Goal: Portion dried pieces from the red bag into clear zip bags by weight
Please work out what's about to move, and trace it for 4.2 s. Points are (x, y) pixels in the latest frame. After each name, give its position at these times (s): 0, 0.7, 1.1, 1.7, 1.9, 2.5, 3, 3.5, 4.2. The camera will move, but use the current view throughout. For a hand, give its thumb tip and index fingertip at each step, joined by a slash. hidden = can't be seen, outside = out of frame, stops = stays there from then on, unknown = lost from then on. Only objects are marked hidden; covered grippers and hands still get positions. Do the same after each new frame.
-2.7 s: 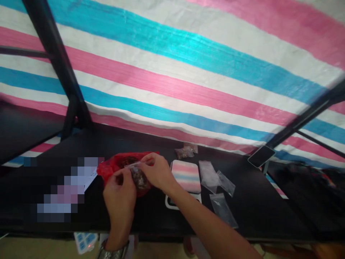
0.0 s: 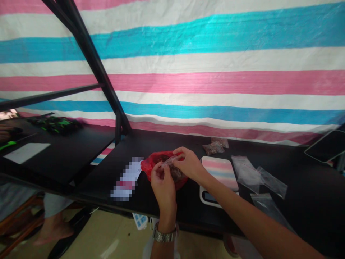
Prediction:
clear zip bag of dried pieces: (175, 169) (174, 171) (176, 172) (192, 172) (205, 175) (222, 174) stops
left hand: (164, 163)/(162, 162) (163, 165)/(159, 163) (164, 165)/(159, 164) (187, 163)/(180, 162) (201, 165)/(194, 163) (211, 165)/(208, 161) (194, 163)/(197, 164) (188, 167)/(193, 170) (190, 168)/(196, 171)
right hand: (174, 162)/(172, 155) (173, 162)/(172, 156) (173, 162)/(172, 157) (199, 163)/(197, 164) (214, 166)/(211, 168) (228, 162)/(225, 164) (258, 159)/(253, 158) (265, 162)/(261, 159) (264, 162)/(259, 160)

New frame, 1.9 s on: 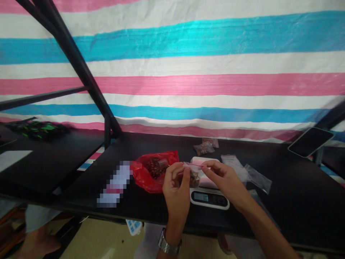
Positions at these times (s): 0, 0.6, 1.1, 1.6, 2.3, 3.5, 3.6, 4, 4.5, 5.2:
clear zip bag of dried pieces: (192, 176) (210, 174) (210, 173) (210, 173) (210, 173) (209, 174) (207, 171) (177, 163) (163, 172) (165, 176)
left hand: (188, 167)/(182, 165) (199, 166)/(198, 162) (183, 164)/(186, 166) (177, 169)/(182, 171) (179, 170)/(184, 172) (183, 169)/(187, 170) (184, 168)/(185, 164) (175, 162)/(178, 171) (159, 166)/(165, 175) (157, 174)/(167, 170)
right hand: (201, 167)/(199, 169) (215, 162)/(213, 164) (244, 158)/(240, 157) (251, 160)/(247, 158) (250, 160)/(246, 158) (213, 159)/(212, 162) (212, 157)/(210, 162) (178, 154)/(179, 152) (160, 166)/(162, 162) (161, 165)/(163, 173)

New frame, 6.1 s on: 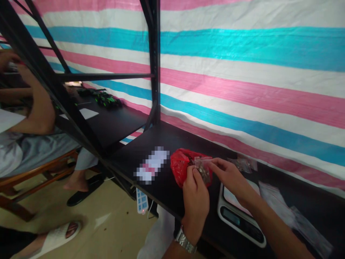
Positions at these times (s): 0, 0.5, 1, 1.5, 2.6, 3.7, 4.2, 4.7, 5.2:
clear zip bag of dried pieces: (203, 170) (212, 169) (246, 190) (249, 190) (242, 190) (262, 204) (258, 203) (254, 204) (264, 166)
left hand: (195, 168)/(202, 170) (203, 169)/(208, 166) (225, 178)/(229, 180) (214, 177)/(218, 183) (215, 177)/(221, 183) (258, 190)/(255, 193) (262, 191)/(257, 194) (263, 196)/(261, 200) (231, 176)/(233, 169)
right hand: (206, 161)/(204, 166) (220, 166)/(211, 167) (255, 182)/(249, 184) (288, 191)/(276, 188) (253, 177)/(249, 177) (272, 196)/(271, 202) (269, 196)/(266, 199) (268, 198)/(266, 201) (279, 158)/(271, 159)

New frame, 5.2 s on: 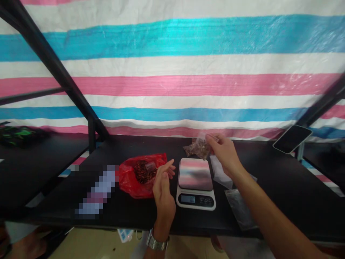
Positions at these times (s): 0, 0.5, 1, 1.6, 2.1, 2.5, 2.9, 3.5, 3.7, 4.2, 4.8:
clear zip bag of dried pieces: (201, 146) (193, 148) stops
clear zip bag: hidden (225, 168) (245, 174) (244, 215) (231, 219) (210, 202) (173, 188) (146, 192) (139, 188) (125, 197) (120, 185)
left hand: (164, 172)/(172, 162) (143, 178)/(154, 177) (176, 187)/(185, 190) (240, 197)/(232, 202) (225, 209)/(222, 220) (205, 211)/(213, 190) (174, 195)/(170, 175) (153, 196)/(151, 174) (140, 189)/(144, 174) (129, 199)/(136, 199) (113, 185)/(127, 177)
right hand: (204, 137)/(203, 139) (225, 155)/(224, 155) (241, 165)/(243, 168) (241, 209)/(245, 213) (229, 213)/(238, 225) (214, 192)/(222, 203) (169, 187)/(180, 190) (146, 189)/(153, 194) (144, 170)/(149, 176) (154, 169)/(151, 168) (153, 171)/(150, 172)

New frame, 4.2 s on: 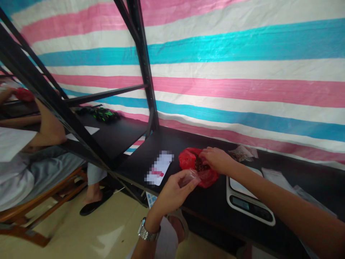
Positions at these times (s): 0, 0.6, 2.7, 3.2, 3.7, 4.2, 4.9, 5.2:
clear zip bag: (191, 178) (188, 167) hidden (215, 171) (237, 173) (224, 169) (218, 168) (204, 166)
small clear plastic cup: (201, 162) (203, 165) (204, 163) (237, 158) (249, 163) (242, 154) (227, 156) (235, 150)
left hand: (200, 180)/(200, 183) (188, 164)/(191, 162) unknown
right hand: (204, 162)/(200, 161) (203, 164)/(199, 164) (203, 165)/(197, 159) (239, 165)/(232, 153) (268, 173)/(238, 163) (249, 158)/(234, 149) (226, 162)/(226, 150) (231, 157)/(229, 147)

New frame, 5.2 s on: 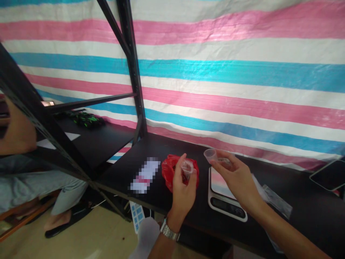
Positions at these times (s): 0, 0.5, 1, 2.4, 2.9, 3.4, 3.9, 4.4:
clear zip bag: (187, 170) (173, 190) hidden (216, 191) (216, 184) (215, 182) (215, 181) (204, 178)
small clear plastic cup: (212, 155) (200, 168) (191, 177) (221, 182) (223, 176) (224, 175) (222, 174) (221, 165)
left hand: (193, 169)/(184, 155) (175, 185)/(170, 176) unknown
right hand: (208, 161)/(208, 153) (188, 169)/(185, 172) (193, 180)/(185, 180) (228, 186)/(213, 180) (223, 182)/(214, 173) (222, 181)/(216, 174) (226, 181)/(214, 173) (220, 170)/(214, 162)

